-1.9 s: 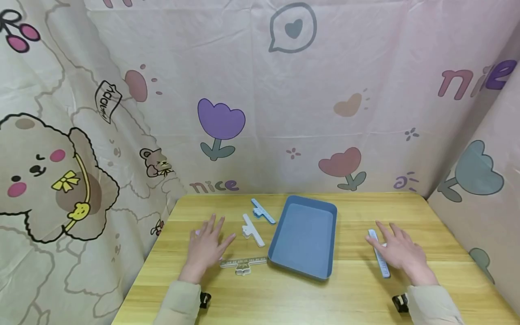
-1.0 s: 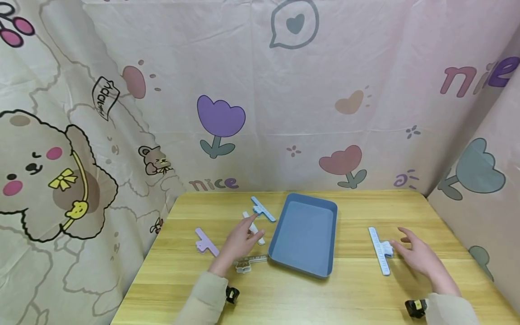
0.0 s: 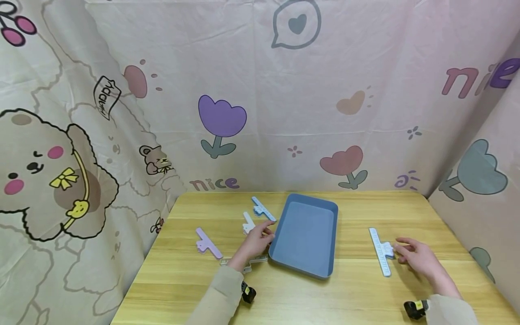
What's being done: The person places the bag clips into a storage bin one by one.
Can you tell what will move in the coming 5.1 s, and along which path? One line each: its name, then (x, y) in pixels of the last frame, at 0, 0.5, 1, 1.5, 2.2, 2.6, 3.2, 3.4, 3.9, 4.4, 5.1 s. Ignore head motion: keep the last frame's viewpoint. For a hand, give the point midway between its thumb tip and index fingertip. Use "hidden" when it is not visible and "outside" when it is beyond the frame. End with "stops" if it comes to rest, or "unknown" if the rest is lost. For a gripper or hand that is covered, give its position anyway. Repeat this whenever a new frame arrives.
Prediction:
light blue bag clip: (382, 251) (382, 251) (382, 251) (382, 251) (379, 251) (376, 246) (361, 231) (352, 229) (327, 223) (315, 218) (300, 216)
right hand: (395, 244) (393, 249) (392, 250) (391, 249) (386, 250) (382, 244) (367, 229) (358, 226) (331, 219) (318, 215) (303, 213)

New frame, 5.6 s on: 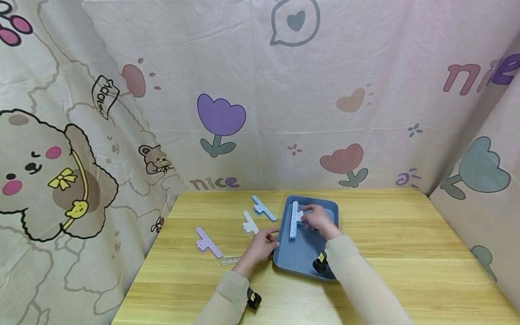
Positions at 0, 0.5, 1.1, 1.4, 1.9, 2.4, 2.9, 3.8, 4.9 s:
left hand: (275, 239) (275, 239) (275, 239) (275, 239) (275, 239) (275, 239) (275, 239) (275, 239) (231, 234)
right hand: (297, 216) (291, 220) (295, 218) (302, 215) (326, 215) (338, 223) (337, 228) stops

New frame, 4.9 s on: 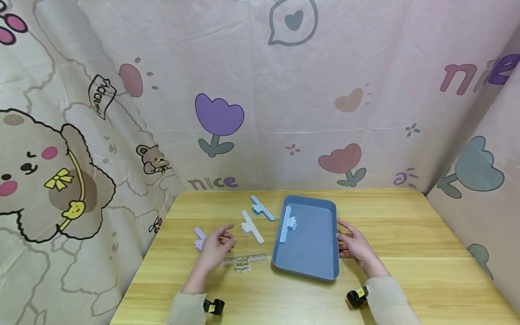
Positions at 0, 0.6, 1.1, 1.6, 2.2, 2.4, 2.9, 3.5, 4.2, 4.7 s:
purple bag clip: (201, 238) (201, 238) (201, 238) (206, 243) (207, 241) (207, 240) (207, 240) (207, 240) (207, 237) (224, 228)
left hand: (229, 234) (183, 237) (183, 243) (188, 246) (191, 244) (190, 244) (191, 243) (190, 242) (189, 238) (208, 229)

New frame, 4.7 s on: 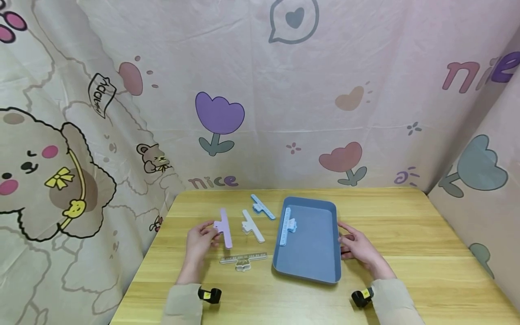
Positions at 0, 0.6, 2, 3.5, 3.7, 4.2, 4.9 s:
purple bag clip: (224, 227) (263, 222) (305, 228) (327, 232) stops
left hand: (208, 228) (250, 221) (294, 224) (316, 229) (317, 229) (313, 227) (293, 231)

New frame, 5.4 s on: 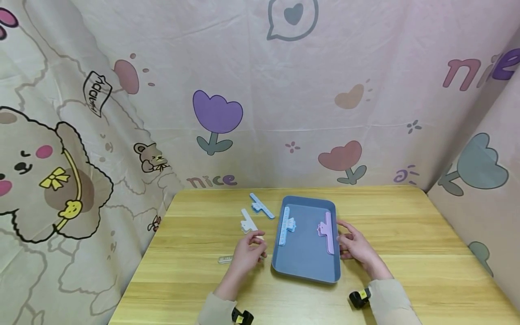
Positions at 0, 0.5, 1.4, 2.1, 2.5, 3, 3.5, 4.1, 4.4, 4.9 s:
transparent bag clip: (227, 260) (227, 260) (242, 259) (239, 251) (239, 251) (237, 252) (236, 252) (239, 247) (246, 244) (264, 241)
left hand: (260, 241) (230, 251) (229, 262) (225, 253) (227, 252) (222, 250) (221, 250) (225, 244) (231, 241) (251, 238)

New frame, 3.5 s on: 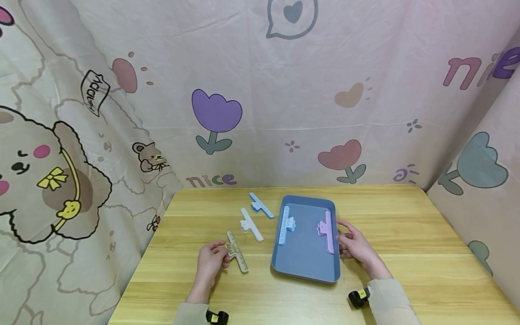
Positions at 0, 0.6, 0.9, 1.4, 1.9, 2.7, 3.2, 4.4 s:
transparent bag clip: (236, 252) (239, 247) (245, 243) (264, 241) (289, 241) (306, 245) (310, 250) (320, 254)
left hand: (221, 249) (224, 244) (231, 241) (250, 237) (276, 237) (295, 240) (302, 244) (306, 248)

